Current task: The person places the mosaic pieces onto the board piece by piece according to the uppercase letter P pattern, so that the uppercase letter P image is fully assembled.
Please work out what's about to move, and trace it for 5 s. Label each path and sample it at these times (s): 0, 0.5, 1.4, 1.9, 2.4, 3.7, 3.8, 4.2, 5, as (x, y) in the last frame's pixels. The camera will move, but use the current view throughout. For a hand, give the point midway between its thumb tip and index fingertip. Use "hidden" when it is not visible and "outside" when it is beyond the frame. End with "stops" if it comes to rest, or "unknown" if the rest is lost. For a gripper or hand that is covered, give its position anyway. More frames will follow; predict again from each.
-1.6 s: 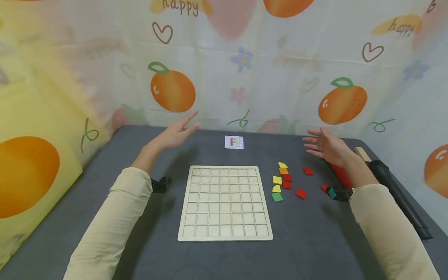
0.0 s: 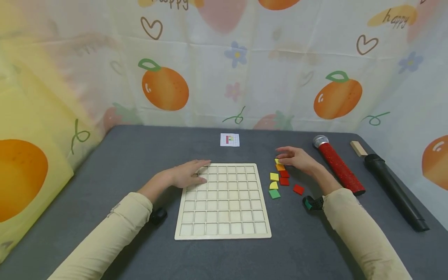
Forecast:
yellow quarter-circle tile: (277, 161) (277, 161) (276, 161) (277, 161) (279, 156) (259, 160) (257, 160) (253, 162) (243, 167)
right hand: (272, 156) (271, 157) (270, 158) (270, 158) (272, 157) (253, 158) (252, 158) (248, 161) (239, 165)

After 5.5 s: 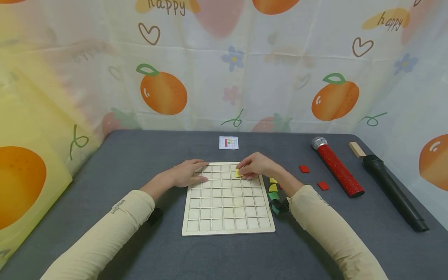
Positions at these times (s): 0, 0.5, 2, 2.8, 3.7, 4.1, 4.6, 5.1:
orange square tile: (280, 171) (280, 171) (280, 171) (280, 171) (280, 171) (274, 171) (271, 171) (268, 171)
right hand: (233, 171) (230, 173) (244, 161) (268, 149) (274, 157) (273, 156) (265, 159) (260, 167)

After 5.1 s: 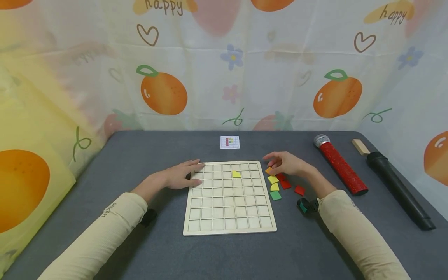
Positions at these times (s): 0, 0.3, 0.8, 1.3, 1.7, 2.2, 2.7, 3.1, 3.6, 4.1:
orange square tile: (269, 170) (269, 169) (269, 166) (268, 161) (264, 161) (256, 165) (247, 166) (242, 167) (238, 168) (234, 169)
right hand: (262, 166) (262, 167) (261, 164) (262, 162) (256, 162) (250, 163) (242, 165) (237, 166) (233, 167) (230, 168)

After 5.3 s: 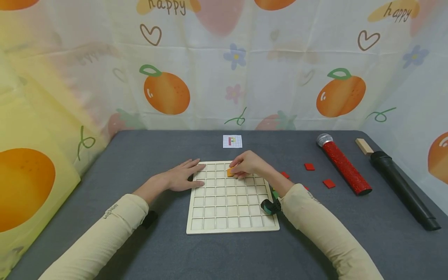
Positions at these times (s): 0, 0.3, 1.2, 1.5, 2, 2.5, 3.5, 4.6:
right hand: (226, 170) (225, 170) (225, 165) (232, 160) (253, 155) (263, 153) (263, 150) (265, 169)

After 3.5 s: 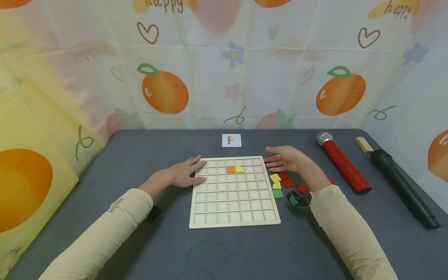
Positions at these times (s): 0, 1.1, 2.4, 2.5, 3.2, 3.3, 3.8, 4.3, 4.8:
yellow square tile: (275, 177) (275, 177) (275, 174) (276, 174) (272, 164) (270, 165) (264, 167) (256, 172) (250, 172)
right hand: (263, 149) (264, 168) (267, 173) (267, 174) (266, 164) (266, 164) (259, 166) (252, 169) (247, 169)

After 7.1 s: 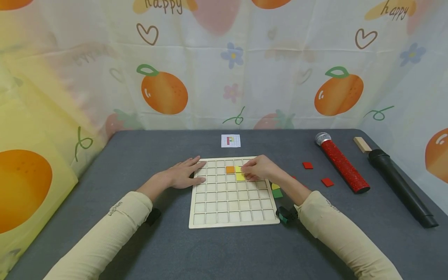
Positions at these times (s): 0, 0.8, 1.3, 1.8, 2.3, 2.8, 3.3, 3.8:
yellow quarter-circle tile: (275, 187) (275, 187) (275, 187) (274, 186) (277, 185) (277, 182) (264, 170) (256, 169)
right hand: (237, 170) (250, 164) (260, 172) (267, 182) (268, 183) (268, 182) (258, 168) (252, 166)

